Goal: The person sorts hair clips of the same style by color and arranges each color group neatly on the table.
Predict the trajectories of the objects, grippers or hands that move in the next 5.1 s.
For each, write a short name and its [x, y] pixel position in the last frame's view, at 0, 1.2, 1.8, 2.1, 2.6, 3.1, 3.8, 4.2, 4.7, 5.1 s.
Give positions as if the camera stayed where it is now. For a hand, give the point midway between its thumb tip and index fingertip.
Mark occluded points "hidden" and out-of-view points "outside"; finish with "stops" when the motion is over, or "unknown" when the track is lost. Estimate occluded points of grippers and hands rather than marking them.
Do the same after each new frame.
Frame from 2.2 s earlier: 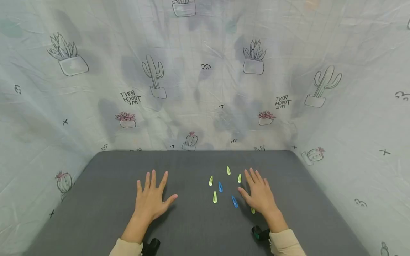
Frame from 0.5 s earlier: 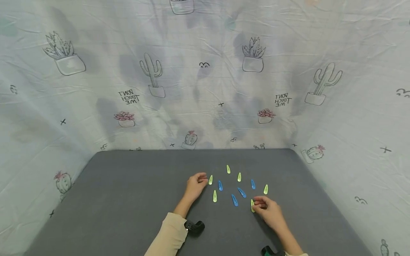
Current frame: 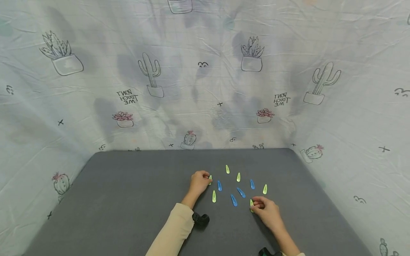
light green snap hair clip: [210, 179] [207, 179] [184, 181] [178, 184] stops
light green snap hair clip: [252, 206] [252, 206] [253, 206] [252, 205] [252, 205] [253, 205] [230, 192] [211, 185] [191, 183] [184, 183]
left hand: [209, 179] [206, 179] [182, 180] [176, 184] stops
right hand: [250, 205] [251, 206] [252, 205] [252, 205] [252, 205] [252, 204] [229, 191] [210, 185] [189, 182] [182, 183]

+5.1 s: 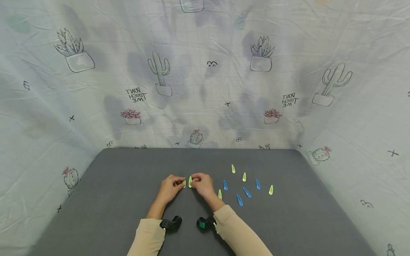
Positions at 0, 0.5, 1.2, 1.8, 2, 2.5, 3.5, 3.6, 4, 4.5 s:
right hand: [188, 182] [187, 181] [188, 180] [199, 177] [206, 178] [226, 179] [270, 184] [272, 185] [273, 187] [272, 188]

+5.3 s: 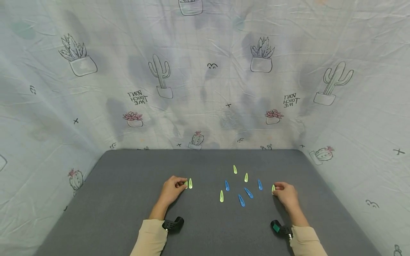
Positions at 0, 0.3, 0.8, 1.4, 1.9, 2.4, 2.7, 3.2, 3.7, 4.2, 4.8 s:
light green snap hair clip: [273, 190] [273, 191] [271, 187] [259, 184] [244, 181] [228, 180] [218, 180] [204, 180] [197, 182] stops
right hand: [275, 190] [274, 191] [271, 187] [259, 183] [243, 180] [227, 179] [216, 179] [203, 179] [195, 181] stops

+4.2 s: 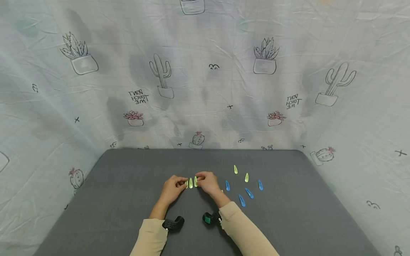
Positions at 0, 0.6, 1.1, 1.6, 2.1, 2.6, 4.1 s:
right hand: [194, 181] [194, 181] [194, 181] [196, 181] [206, 182] [216, 186] [221, 195]

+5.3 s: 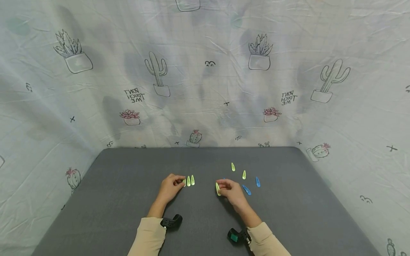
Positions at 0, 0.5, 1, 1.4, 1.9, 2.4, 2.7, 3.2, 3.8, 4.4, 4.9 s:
light green snap hair clip: [218, 189] [214, 188] [204, 184] [200, 180] [198, 179] stops
right hand: [215, 189] [212, 188] [203, 183] [198, 179] [196, 178] [196, 178] [196, 178] [197, 177] [204, 175] [221, 174] [237, 175]

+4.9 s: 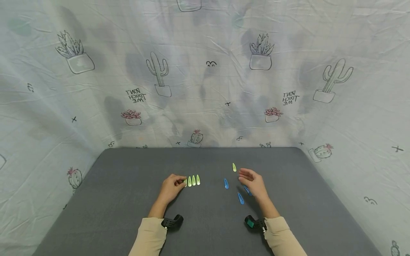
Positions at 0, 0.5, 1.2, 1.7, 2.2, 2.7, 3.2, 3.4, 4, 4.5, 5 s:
light green snap hair clip: [246, 175] [246, 175] [245, 175] [245, 175] [245, 174] [244, 172] [241, 172] [238, 173] [224, 174] [210, 175] [204, 177]
right hand: [238, 175] [247, 176] [246, 175] [245, 175] [245, 174] [244, 172] [241, 172] [238, 173] [223, 174] [209, 174] [202, 176]

